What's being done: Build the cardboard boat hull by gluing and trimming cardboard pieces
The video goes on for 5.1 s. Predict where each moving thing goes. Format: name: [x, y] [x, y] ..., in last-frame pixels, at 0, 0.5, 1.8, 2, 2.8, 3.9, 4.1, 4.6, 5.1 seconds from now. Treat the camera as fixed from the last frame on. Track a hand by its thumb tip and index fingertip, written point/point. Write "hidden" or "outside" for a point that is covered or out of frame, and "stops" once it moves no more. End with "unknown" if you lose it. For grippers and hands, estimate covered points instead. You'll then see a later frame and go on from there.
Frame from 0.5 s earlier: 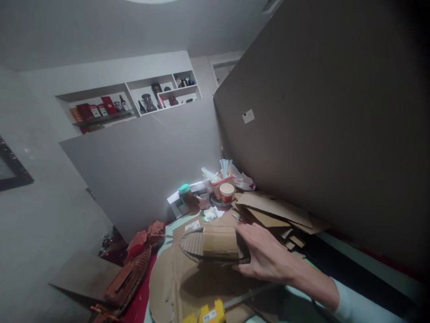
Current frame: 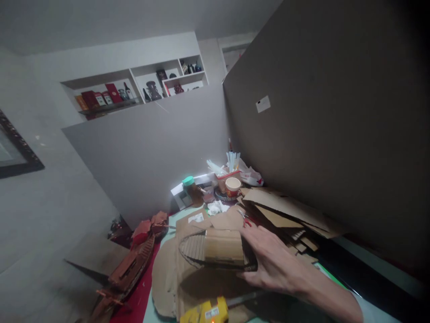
cardboard boat with curved canopy: [217, 249] [215, 254] [200, 297] [200, 293] [201, 304] [204, 318] [203, 318] [193, 310] [196, 305]
right hand: [246, 274]/[241, 252] [244, 279]/[239, 255] outside/[218, 271] outside/[215, 273] outside/[216, 276] outside/[217, 290] outside/[215, 291] outside/[217, 294] [223, 295]/[219, 279]

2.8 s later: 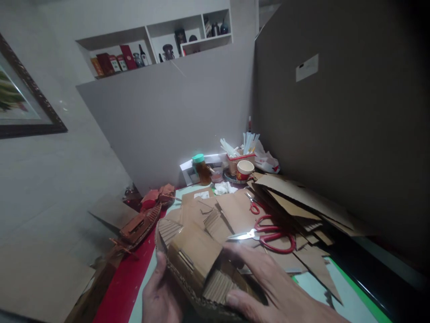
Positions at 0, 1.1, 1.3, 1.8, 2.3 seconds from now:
cardboard boat with curved canopy: [200, 267] [201, 279] [200, 279] [191, 271] [195, 267]
left hand: [168, 252]/[182, 237] [170, 277]/[187, 260] [170, 277]/[185, 256] [164, 261]/[173, 246] unknown
right hand: [226, 295]/[218, 247] [233, 317]/[216, 259] [228, 312]/[214, 259] [223, 300]/[215, 262] [223, 264]/[219, 250]

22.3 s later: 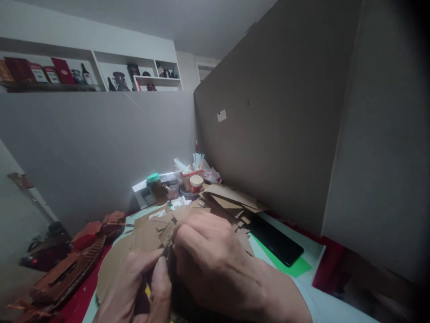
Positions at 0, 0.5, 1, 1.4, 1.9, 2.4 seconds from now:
cardboard boat with curved canopy: [173, 269] [177, 278] [179, 294] [177, 301] [181, 304] [192, 311]
right hand: [186, 240]/[184, 270] [183, 241]/[183, 257] [176, 243]/[178, 258] [163, 244]/[172, 264] [173, 243]/[181, 272] [176, 250]/[186, 274]

